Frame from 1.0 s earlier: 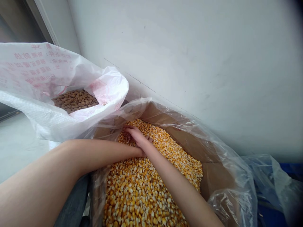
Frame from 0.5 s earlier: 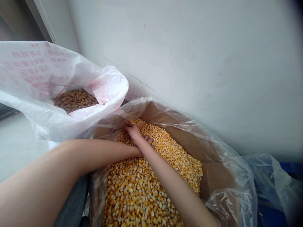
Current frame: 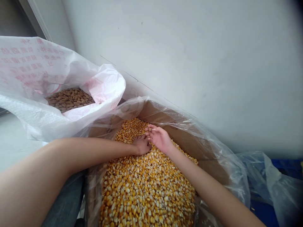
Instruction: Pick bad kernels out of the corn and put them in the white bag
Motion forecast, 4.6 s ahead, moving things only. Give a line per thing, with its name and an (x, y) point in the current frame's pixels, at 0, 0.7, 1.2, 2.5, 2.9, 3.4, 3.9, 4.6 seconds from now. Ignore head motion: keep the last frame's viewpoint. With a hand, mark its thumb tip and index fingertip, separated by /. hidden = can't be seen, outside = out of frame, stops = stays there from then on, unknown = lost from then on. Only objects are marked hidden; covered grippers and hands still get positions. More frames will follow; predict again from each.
handful of brown kernels: (149, 134) (183, 136) (188, 142) (179, 145) (174, 147) (158, 147) hidden hidden
left hand: (151, 144)/(150, 139) outside (160, 193)/(172, 201) (147, 156)/(148, 157) (153, 145)/(152, 145) (155, 140)/(156, 141) (173, 165)/(175, 166) outside
right hand: (153, 131)/(149, 126) (184, 129)/(180, 129) (188, 135)/(184, 134) (177, 139)/(174, 138) (170, 140)/(167, 139) (156, 150)/(153, 147) (156, 149)/(154, 150) (157, 146)/(156, 149)

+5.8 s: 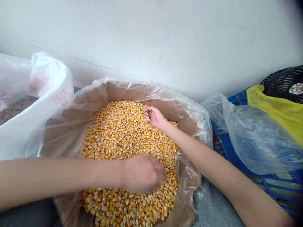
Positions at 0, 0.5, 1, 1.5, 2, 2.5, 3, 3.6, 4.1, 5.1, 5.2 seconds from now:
handful of brown kernels: (149, 115) (152, 118) (151, 118) (149, 117) (147, 117) (149, 114) (152, 113) (153, 111) (151, 112) (125, 109) (126, 107)
left hand: (159, 185)/(162, 183) (152, 163)/(150, 163) (143, 180)/(144, 178) (154, 218)/(156, 213) (158, 223)/(165, 213) (144, 191)/(146, 182) (141, 169)/(150, 169) (137, 131)/(145, 130) (120, 99)/(122, 99) (112, 125)/(111, 125) (112, 120)/(114, 119)
right hand: (148, 109)/(148, 111) (145, 109)/(150, 118) (145, 130)/(144, 130) (140, 126)/(143, 127) (149, 112)/(144, 114) (152, 105)/(145, 111) (156, 102)/(146, 109) (155, 102)/(146, 107) (153, 104)/(147, 108) (123, 111)/(124, 109) (123, 110)/(124, 109)

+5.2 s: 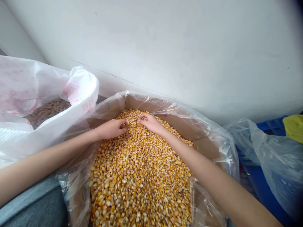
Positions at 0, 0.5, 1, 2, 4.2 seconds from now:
handful of brown kernels: (142, 119) (155, 120) (148, 125) (149, 114) hidden
small handful of brown kernels: (124, 125) (117, 122) (116, 121) (116, 117) hidden
left hand: (128, 130)/(129, 129) (125, 115)/(122, 122) (128, 128)/(130, 123) (120, 112)/(120, 115) unknown
right hand: (139, 121)/(139, 121) (156, 116)/(150, 115) (144, 116)/(145, 122) (150, 105)/(147, 109) (23, 100)/(16, 89)

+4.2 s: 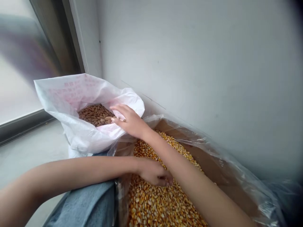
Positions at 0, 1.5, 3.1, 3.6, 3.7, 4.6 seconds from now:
right hand: (118, 114)/(114, 105) outside (195, 146)/(187, 141) (206, 176)/(202, 169) (206, 179)/(200, 171) (209, 185)/(203, 175)

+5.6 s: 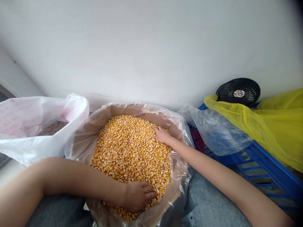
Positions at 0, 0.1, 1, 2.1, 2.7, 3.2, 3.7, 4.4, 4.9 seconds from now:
left hand: (146, 208)/(156, 198) (146, 201)/(153, 193) (132, 143)/(137, 138) (146, 174)/(152, 165) (131, 136)/(135, 131) (157, 203)/(164, 196) (148, 174)/(155, 170) (160, 184)/(161, 183) (150, 172)/(156, 171)

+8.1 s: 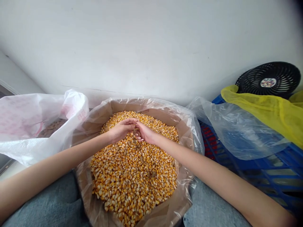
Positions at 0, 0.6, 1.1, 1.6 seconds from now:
left hand: (134, 128)/(137, 120) (125, 127)/(130, 121) (127, 128)/(131, 127) (121, 118)/(121, 121)
right hand: (136, 120)/(133, 129) (150, 120)/(153, 123) (151, 124)/(152, 123) (154, 123)/(155, 123)

